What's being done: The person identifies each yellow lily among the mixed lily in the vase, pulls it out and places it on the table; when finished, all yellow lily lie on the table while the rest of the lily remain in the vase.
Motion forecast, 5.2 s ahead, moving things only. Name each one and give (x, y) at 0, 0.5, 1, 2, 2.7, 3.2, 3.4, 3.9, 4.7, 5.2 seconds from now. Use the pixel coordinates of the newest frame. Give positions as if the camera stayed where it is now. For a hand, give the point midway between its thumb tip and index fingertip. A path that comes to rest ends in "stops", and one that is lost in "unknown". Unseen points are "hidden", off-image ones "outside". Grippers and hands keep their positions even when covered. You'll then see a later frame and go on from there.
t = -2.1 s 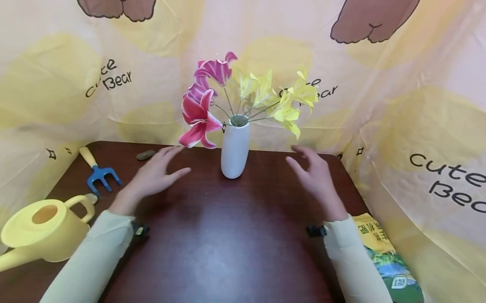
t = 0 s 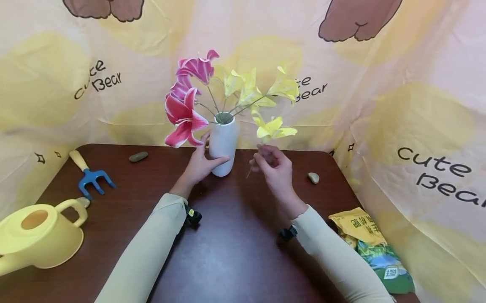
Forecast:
yellow lily: (271, 129) (257, 141) (249, 150) (243, 151) stops
yellow lily: (284, 87) (284, 87) (284, 87) (284, 87) (282, 78) (304, 34) (319, 22) (299, 92) (264, 142) (262, 145)
right hand: (260, 152) (259, 161) (255, 166) (252, 110) (249, 104) (267, 76) (282, 71) (293, 128) (275, 167) (272, 171)

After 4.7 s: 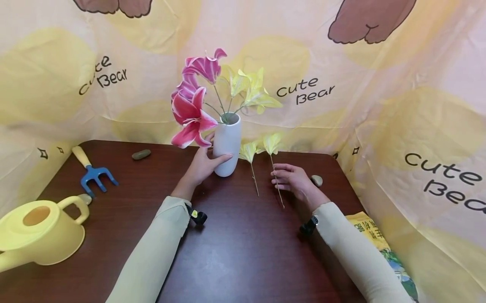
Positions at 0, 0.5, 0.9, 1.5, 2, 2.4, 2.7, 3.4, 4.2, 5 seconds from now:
yellow lily: (259, 93) (259, 93) (259, 93) (259, 93) (260, 93) (267, 86) (281, 66) (317, 88) (306, 145) (301, 152)
right hand: (279, 169) (275, 172) (276, 146) (247, 110) (244, 107) (252, 98) (265, 86) (306, 110) (304, 162) (302, 169)

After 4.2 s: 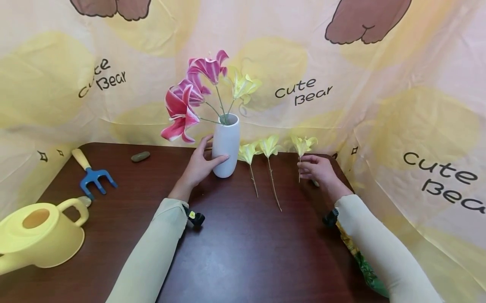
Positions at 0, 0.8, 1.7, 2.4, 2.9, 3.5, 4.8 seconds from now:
yellow lily: (304, 146) (299, 152) (290, 158) stops
yellow lily: (244, 86) (244, 86) (244, 86) (244, 86) (244, 86) (245, 82) (291, 70)
right hand: (302, 162) (301, 169) (296, 174) (286, 145) (242, 108) (234, 103) (281, 95)

